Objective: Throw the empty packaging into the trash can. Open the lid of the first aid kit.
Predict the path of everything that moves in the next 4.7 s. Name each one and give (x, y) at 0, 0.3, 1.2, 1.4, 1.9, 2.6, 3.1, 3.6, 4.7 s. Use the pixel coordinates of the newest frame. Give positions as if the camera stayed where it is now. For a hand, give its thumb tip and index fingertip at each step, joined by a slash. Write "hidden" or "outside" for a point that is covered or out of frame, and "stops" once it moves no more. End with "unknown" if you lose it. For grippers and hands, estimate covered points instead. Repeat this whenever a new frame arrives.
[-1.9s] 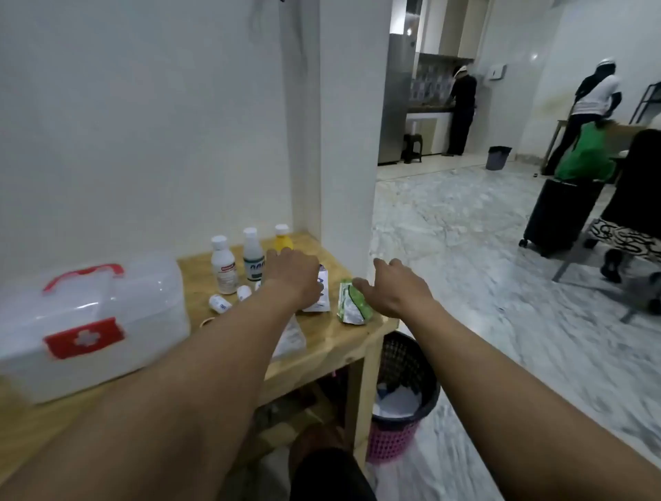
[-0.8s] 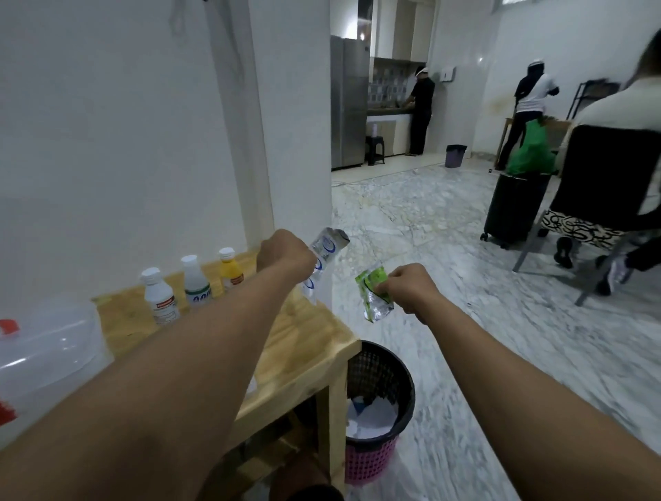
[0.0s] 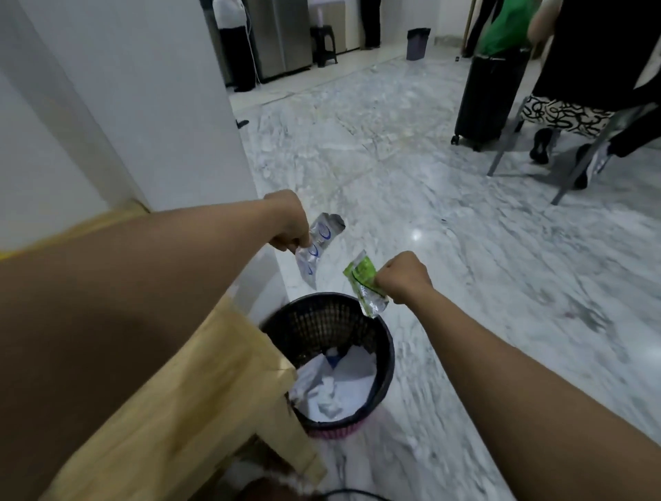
silver and blue blister pack: (317, 244) (313, 281) (325, 366) (325, 366) (325, 366) (325, 366) hidden hidden hidden
green foil packet: (366, 284) (360, 318) (351, 377) (351, 377) (351, 377) (351, 377) hidden hidden hidden
left hand: (306, 246)/(299, 242) (310, 274)/(297, 265) (316, 285)/(306, 282) (323, 254)/(304, 249) (239, 176)/(228, 144) unknown
right hand: (388, 278)/(393, 278) (375, 312)/(377, 311) (374, 310)/(377, 308) (377, 287)/(376, 285) (316, 170)/(333, 152) unknown

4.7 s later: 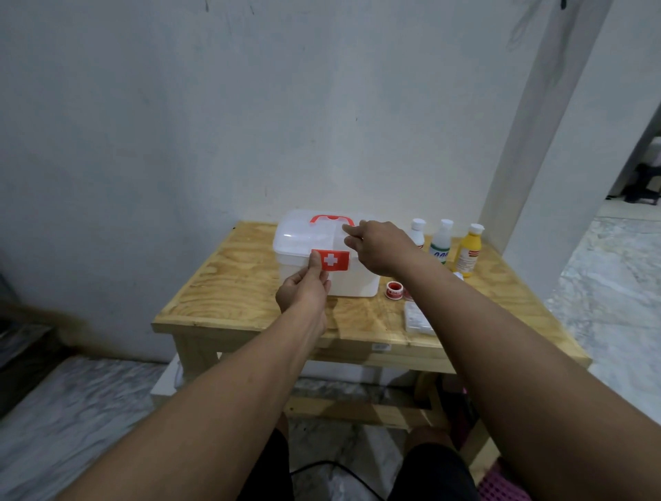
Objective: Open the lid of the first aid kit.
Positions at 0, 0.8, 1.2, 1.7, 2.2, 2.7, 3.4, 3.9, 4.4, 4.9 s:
clear first aid kit lid with red handle: (324, 231) (325, 229) (328, 226) (329, 228) (329, 229) (332, 215) (330, 200) (326, 198) (329, 216) (329, 229)
left hand: (317, 254)/(319, 268) (316, 247)/(317, 262) (312, 235)/(314, 233) (295, 260)/(286, 215) (310, 257)/(283, 210) (303, 223)/(285, 197) (284, 163)/(288, 184) (270, 176)/(274, 185) (280, 226)/(279, 213) (281, 226)/(279, 224)
right hand: (351, 235)/(346, 222) (354, 237)/(345, 224) (338, 253)/(349, 220) (342, 238)/(347, 221) (345, 228)/(350, 216) (351, 203)/(352, 205) (383, 187)/(379, 192) (376, 212)/(381, 193) (374, 245)/(383, 216) (370, 238)/(369, 245)

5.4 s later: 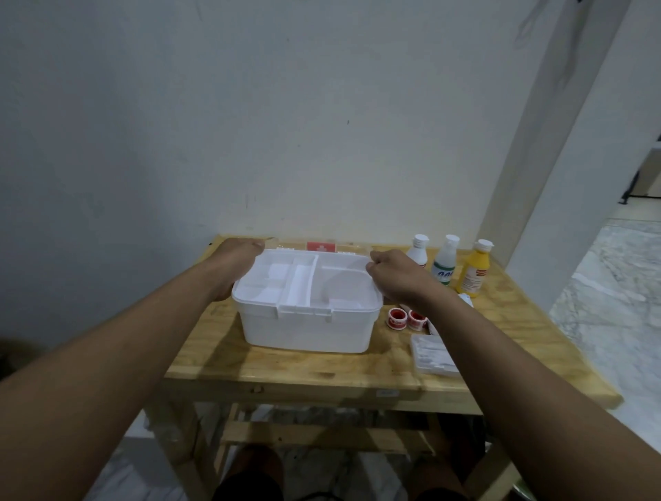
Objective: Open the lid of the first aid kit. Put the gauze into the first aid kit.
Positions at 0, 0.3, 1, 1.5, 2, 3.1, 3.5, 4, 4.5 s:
flat gauze packet: (434, 354) (434, 354) (434, 354) (434, 354) (440, 357) (412, 283) (363, 268) (345, 277) hidden
left hand: (261, 243)/(262, 249) (256, 250)/(266, 254) (257, 241)/(268, 248) (337, 279)/(323, 256) (342, 293)/(333, 271) (298, 265)/(293, 244) (290, 262)/(280, 242) (287, 263)/(276, 243) (285, 263)/(277, 244)
right hand: (372, 262)/(370, 263) (374, 261)/(368, 262) (370, 252)/(362, 262) (415, 290)/(406, 266) (463, 372)/(446, 313) (399, 291)/(416, 269) (335, 264)/(369, 257) (320, 271)/(348, 258) (331, 292)/(336, 283)

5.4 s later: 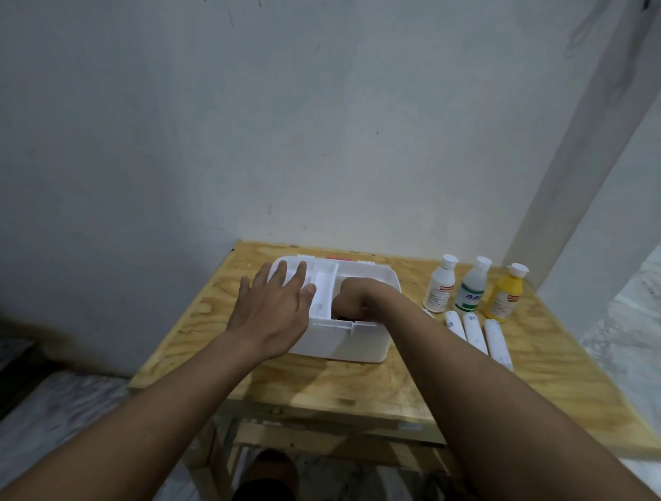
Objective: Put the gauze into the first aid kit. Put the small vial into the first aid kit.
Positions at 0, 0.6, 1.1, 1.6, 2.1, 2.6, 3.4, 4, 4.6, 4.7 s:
red and white tape roll: (421, 344) (421, 344) (421, 344) (421, 344) (424, 343) (430, 343) (404, 292) (437, 325) (430, 346) (428, 345)
red and white tape roll: (443, 348) (443, 348) (443, 348) (443, 348) (443, 346) (448, 344) (445, 301) (463, 311) (469, 324) (469, 325)
left hand: (306, 283)/(302, 259) (309, 282)/(302, 258) (350, 282)/(339, 261) (443, 335)/(426, 308) (430, 349)/(404, 334) (430, 336)/(413, 323) (414, 295)/(386, 286) (451, 334)/(428, 308) (438, 339)/(420, 324) (433, 339)/(418, 322)
right hand: (337, 314)/(342, 312) (351, 295)/(348, 297) (424, 275)/(401, 261) (467, 329)/(458, 311) (439, 343)/(457, 345) (446, 343)/(462, 348) (440, 300)/(453, 303) (460, 316)/(473, 313) (466, 327)/(475, 327) (465, 327)/(474, 327)

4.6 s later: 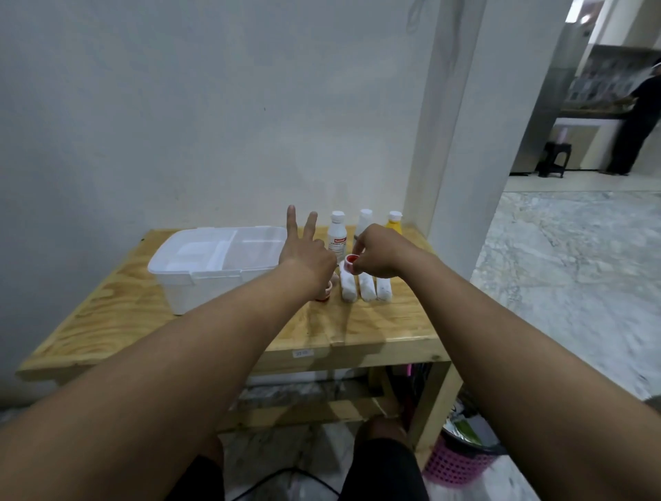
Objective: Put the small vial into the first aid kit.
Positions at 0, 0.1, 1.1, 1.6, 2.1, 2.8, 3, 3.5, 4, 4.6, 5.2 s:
red and white tape roll: (325, 289) (324, 289) (330, 303) (342, 325) (338, 325) (328, 322) (322, 319) (298, 282) (182, 243) (165, 250) (169, 259)
red and white tape roll: (352, 263) (352, 264) (355, 265) (353, 261) (348, 267) (345, 269) (344, 268) (324, 250) (242, 234) (192, 243) (191, 248)
left hand: (326, 279)/(313, 271) (323, 281)/(312, 270) (330, 308)/(323, 283) (339, 320)/(323, 316) (348, 328)/(342, 325) (339, 330)/(335, 316) (334, 330)/(332, 316) (312, 297)/(301, 272) (200, 255)/(188, 236) (179, 258)/(169, 243) (181, 265)/(171, 256)
right hand: (348, 265)/(358, 266) (347, 266)/(357, 266) (351, 267)/(356, 265) (351, 264)/(358, 260) (345, 271)/(352, 265) (342, 274)/(349, 267) (340, 273)/(347, 267) (320, 257)/(325, 251) (237, 239)/(247, 233) (185, 247)/(199, 240) (185, 253)/(197, 244)

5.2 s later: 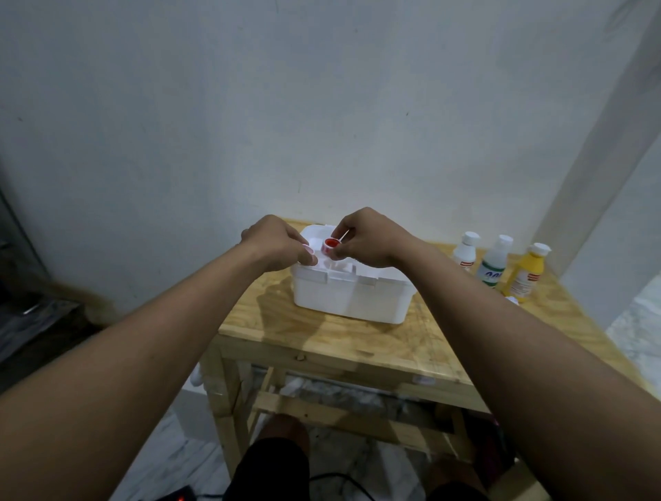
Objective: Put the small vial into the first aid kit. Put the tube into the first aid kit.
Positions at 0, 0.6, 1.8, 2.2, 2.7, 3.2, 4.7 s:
red and white tape roll: (332, 247) (328, 247) (320, 258) (321, 257) stops
short white bandage roll: (456, 300) (456, 300) (456, 300) (456, 300) (456, 300) (456, 300) (486, 256)
long white bandage roll: (512, 301) (512, 301) (512, 301) (512, 301) (512, 301) (512, 301) (523, 284)
left hand: (318, 260)/(311, 250) (310, 252)/(301, 246) (284, 247)/(297, 244) (288, 247)/(296, 243) (324, 220)/(318, 221) (483, 257)/(476, 258) (478, 257)/(461, 257)
right hand: (324, 250)/(332, 243) (323, 251)/(328, 241) (323, 256)/(324, 251) (320, 256)/(326, 245) (379, 239)/(373, 232) (498, 273)/(482, 264) (522, 277)/(541, 281)

